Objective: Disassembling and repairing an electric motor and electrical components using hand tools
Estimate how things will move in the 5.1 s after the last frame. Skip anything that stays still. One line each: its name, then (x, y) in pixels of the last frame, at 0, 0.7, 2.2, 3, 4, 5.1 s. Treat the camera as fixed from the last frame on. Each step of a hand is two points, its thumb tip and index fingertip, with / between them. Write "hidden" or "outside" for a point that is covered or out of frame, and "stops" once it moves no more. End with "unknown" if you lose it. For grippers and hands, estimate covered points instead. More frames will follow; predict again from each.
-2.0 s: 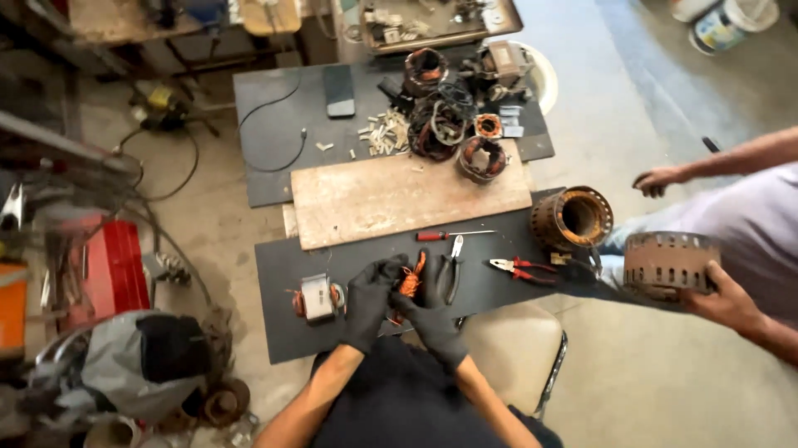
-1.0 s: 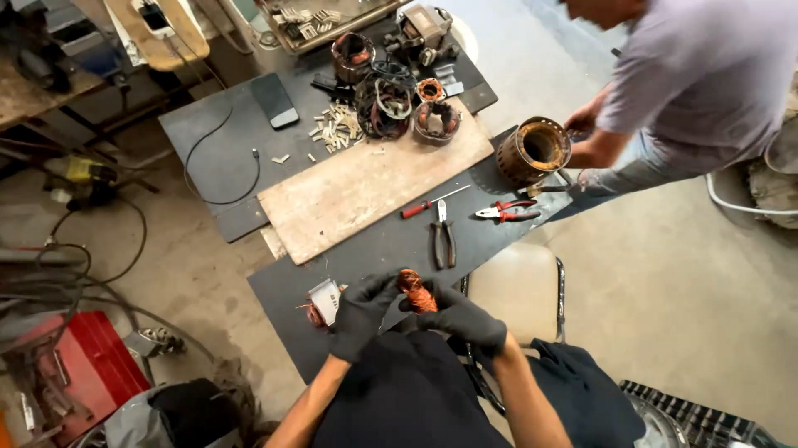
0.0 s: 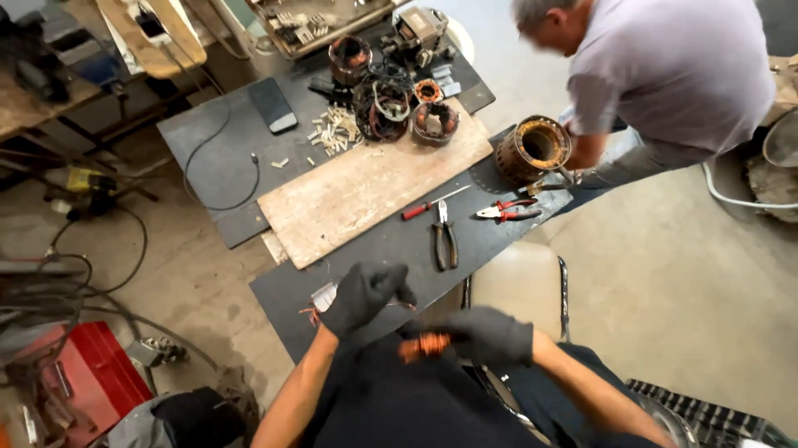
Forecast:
copper wire bundle: (425, 346) (421, 331) (427, 332) (453, 230) (415, 258) (356, 280)
left hand: (406, 266)/(394, 295) (408, 262)/(407, 273) (388, 256)/(404, 251) (431, 290)/(427, 290) (397, 277)/(399, 273) (325, 269)/(340, 259)
right hand: (439, 353)/(423, 326) (436, 341)/(430, 308) (435, 321)/(425, 315) (455, 257)/(462, 231) (421, 276)/(426, 254) (364, 296)/(359, 271)

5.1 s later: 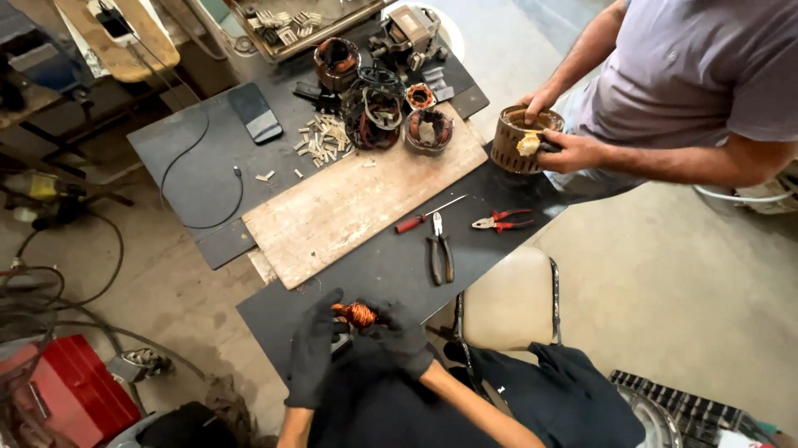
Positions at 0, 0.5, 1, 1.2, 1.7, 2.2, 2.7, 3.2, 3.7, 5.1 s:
copper wire bundle: (357, 314) (385, 300) (394, 273) (389, 268) (394, 278) (372, 277) stops
left hand: (324, 308)/(339, 293) (380, 300)/(382, 293) (293, 299)/(296, 286) (275, 315)/(274, 308) (300, 343)/(297, 334) (281, 345)/(291, 342) (294, 337)/(299, 337) (300, 339)/(307, 331) (302, 331)/(303, 332) (303, 322)/(306, 318)
right hand: (364, 328)/(358, 302) (376, 318)/(373, 276) (382, 280)/(386, 272) (377, 269)/(380, 280) (384, 279)/(390, 268) (357, 307)/(348, 293) (340, 300)/(347, 298) (340, 310)/(330, 306) stops

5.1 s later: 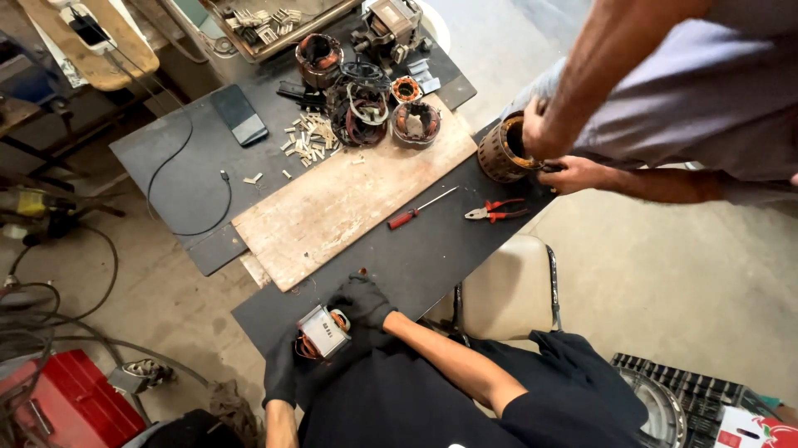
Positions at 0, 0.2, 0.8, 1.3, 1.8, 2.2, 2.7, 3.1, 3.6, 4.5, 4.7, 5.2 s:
left hand: (296, 323)/(299, 319) (295, 326)/(300, 320) (294, 326)/(303, 323) (297, 326)/(303, 324) (297, 328)/(307, 328) (297, 329)/(306, 327) (294, 330)/(306, 327) (295, 327)/(303, 324) (310, 339)/(307, 327) (302, 356)/(302, 356) (318, 339)/(315, 331) (312, 340)/(311, 336)

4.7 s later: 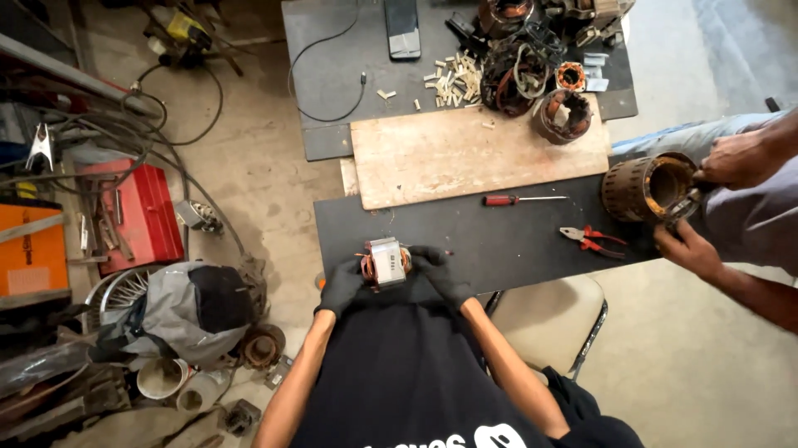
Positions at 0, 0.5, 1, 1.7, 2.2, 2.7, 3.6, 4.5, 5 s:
copper wire bundle: (444, 233) (444, 233) (444, 233) (431, 249) (432, 220) stops
left hand: (379, 268)/(378, 260) (375, 266)/(373, 261) (368, 264)/(366, 269) (372, 263)/(369, 265) (378, 272)/(378, 268) (375, 266)/(376, 262) (371, 263)/(374, 254) (366, 253)/(367, 254) (357, 258)/(358, 261)
right hand: (407, 258)/(403, 251) (404, 258)/(401, 249) (399, 263)/(396, 256) (421, 263)/(433, 243) (433, 233)/(438, 215) (420, 250)/(416, 244) (413, 262)/(407, 253) (418, 251)/(417, 243) (418, 249)/(418, 243)

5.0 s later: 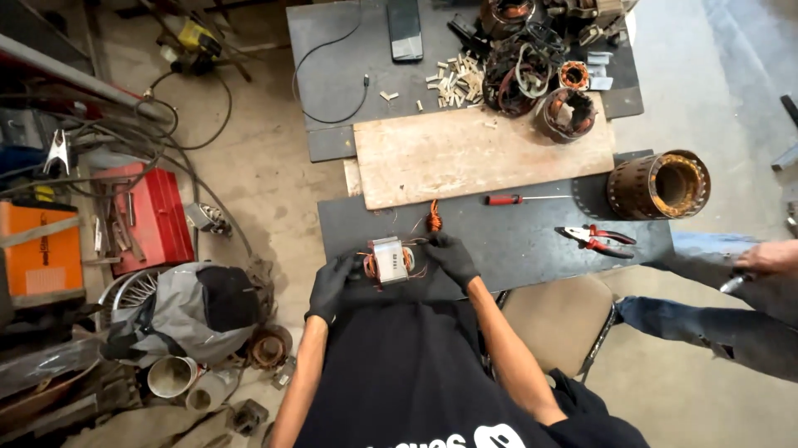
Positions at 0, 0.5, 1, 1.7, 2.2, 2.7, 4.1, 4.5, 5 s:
left hand: (360, 258)/(362, 261) (372, 252)/(369, 251) (367, 270)/(367, 262) (375, 259)/(380, 260) (365, 265)/(363, 258) (378, 268)/(377, 260) (378, 250)/(374, 248) (372, 254)/(373, 260) (373, 268)/(371, 261)
right hand: (422, 250)/(422, 244) (408, 248)/(406, 244) (412, 249)/(410, 243) (408, 264)/(411, 258) (403, 257)/(402, 251) (416, 255)/(415, 251) (400, 256)/(400, 251) (405, 257)/(404, 250) (398, 258)/(398, 249)

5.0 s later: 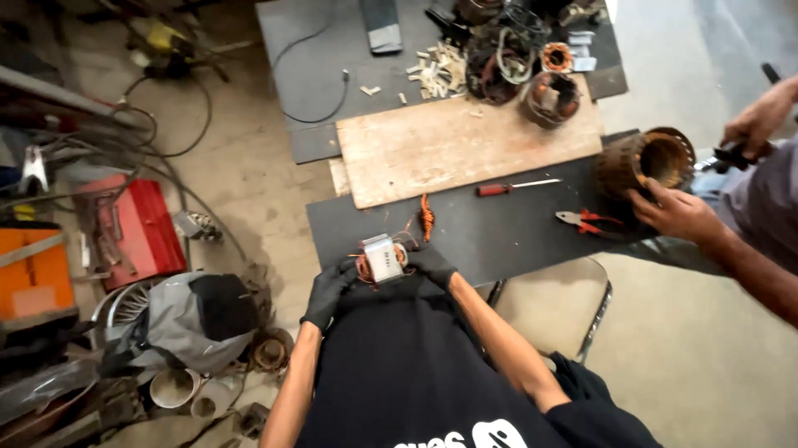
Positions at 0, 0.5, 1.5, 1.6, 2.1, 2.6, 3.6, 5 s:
left hand: (364, 266)/(362, 259) (375, 265)/(375, 260) (367, 254)/(359, 255) (361, 257)/(354, 259) (354, 265)/(348, 268) (357, 263)/(355, 267) (361, 257)/(361, 265) (378, 259)/(377, 254)
right hand: (389, 254)/(388, 245) (390, 255)/(391, 242) (382, 261)/(377, 251) (382, 260)/(378, 251) (382, 252)/(383, 249) (384, 256)/(389, 254) (381, 249)/(385, 247) (399, 257)/(405, 247)

